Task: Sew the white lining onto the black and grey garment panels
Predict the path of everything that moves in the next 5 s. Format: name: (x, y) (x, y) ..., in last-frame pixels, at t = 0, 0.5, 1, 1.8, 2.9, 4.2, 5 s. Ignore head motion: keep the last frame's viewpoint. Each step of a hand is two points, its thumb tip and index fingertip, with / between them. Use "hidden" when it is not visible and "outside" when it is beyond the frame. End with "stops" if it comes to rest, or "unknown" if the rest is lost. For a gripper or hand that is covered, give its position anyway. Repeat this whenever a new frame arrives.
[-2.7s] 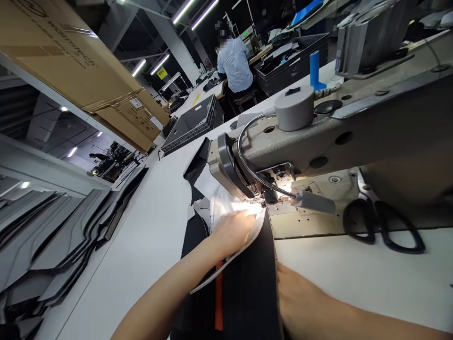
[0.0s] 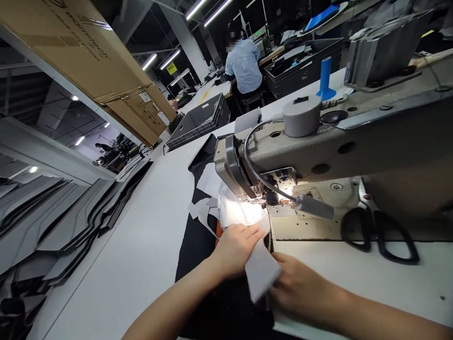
black and grey garment panel with orange stripe and white lining: (225, 247) (223, 248) (220, 240) (223, 233) (223, 224) (222, 222) (219, 216)
left hand: (258, 246)/(264, 233) (260, 253)/(265, 235) (259, 249)/(266, 238) (255, 229)/(261, 227) (266, 228)/(273, 229) (260, 248)/(266, 229) (247, 228)/(258, 225)
right hand: (264, 281)/(265, 279) (276, 271)/(272, 268) (269, 275)/(252, 267) (272, 258)/(267, 248) (271, 259)/(251, 249) (282, 250)/(273, 251) (262, 255)/(255, 228)

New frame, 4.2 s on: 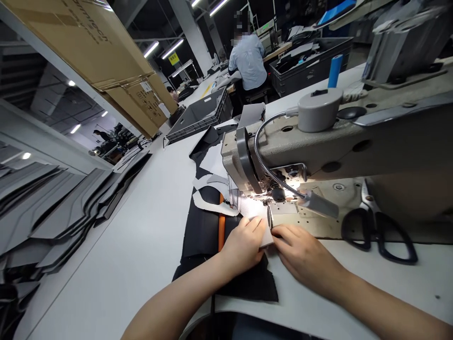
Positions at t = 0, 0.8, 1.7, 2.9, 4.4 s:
black and grey garment panel with orange stripe and white lining: (224, 217) (221, 210) (224, 208) (224, 193) (220, 182)
left hand: (260, 244)/(267, 225) (249, 224)/(261, 222) (265, 228)/(268, 235) (262, 222)/(268, 221) (260, 206)/(260, 208)
right hand: (283, 246)/(273, 247) (262, 251)/(256, 224) (248, 277)/(245, 275) (264, 265)/(249, 255) (244, 267)/(234, 247)

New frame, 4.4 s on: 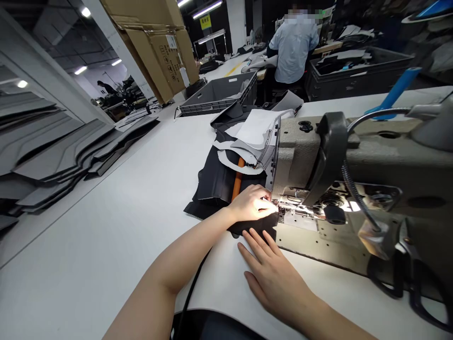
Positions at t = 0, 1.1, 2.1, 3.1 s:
black and grey garment panel with orange stripe and white lining: (237, 172) (238, 163) hidden (174, 261)
left hand: (275, 210)/(273, 211) (257, 185)/(256, 179) unknown
right hand: (245, 270)/(237, 246) (249, 297)/(234, 296) (268, 275)/(255, 278) (281, 260)/(262, 237)

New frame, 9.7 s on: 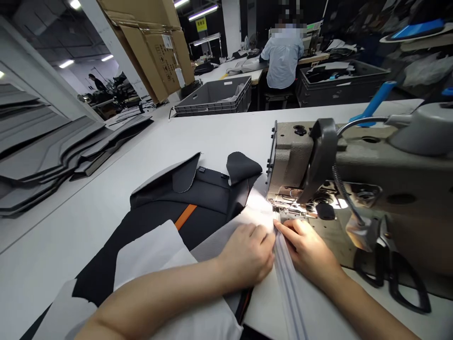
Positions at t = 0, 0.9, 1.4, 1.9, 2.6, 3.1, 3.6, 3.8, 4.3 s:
black and grey garment panel with orange stripe and white lining: (180, 246) (181, 252) (188, 246) (196, 245) (199, 243) (181, 255) (160, 218) (193, 205) (204, 229)
long white striped fabric strip: (289, 283) (295, 301) (291, 294) (291, 290) (299, 297) (301, 314) (286, 263) stops
left hand: (274, 258)/(272, 237) (265, 280)/(279, 244) (261, 272)/(275, 248) (272, 257)/(286, 240) (262, 234)/(261, 219) (181, 256)/(175, 263) unknown
right hand: (286, 235)/(273, 222) (286, 241)/(276, 230) (286, 233)/(281, 223) (283, 237)/(275, 226) (282, 235)/(287, 241) (279, 252)/(280, 258) (228, 217)/(225, 213) (246, 234)/(236, 231) (246, 242)/(235, 240)

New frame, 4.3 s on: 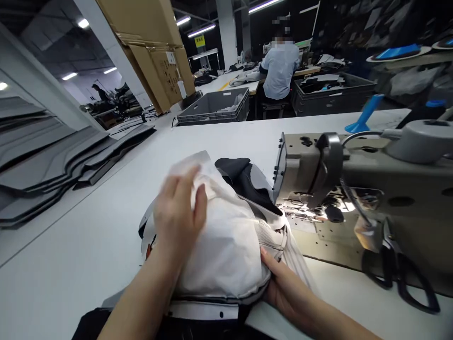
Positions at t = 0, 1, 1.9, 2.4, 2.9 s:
black and grey garment panel with orange stripe and white lining: (212, 236) (207, 259) (213, 250) (206, 252) (204, 257)
long white striped fabric strip: (299, 264) (317, 308) (314, 298) (306, 302) hidden
left hand: (213, 209)/(213, 184) (280, 292)/(290, 241) (282, 268)/(288, 226) (285, 285)/(280, 236) (276, 267)/(292, 244)
right hand: (259, 248)/(246, 246) (293, 238)/(281, 228) (295, 232)/(283, 223) outside unknown

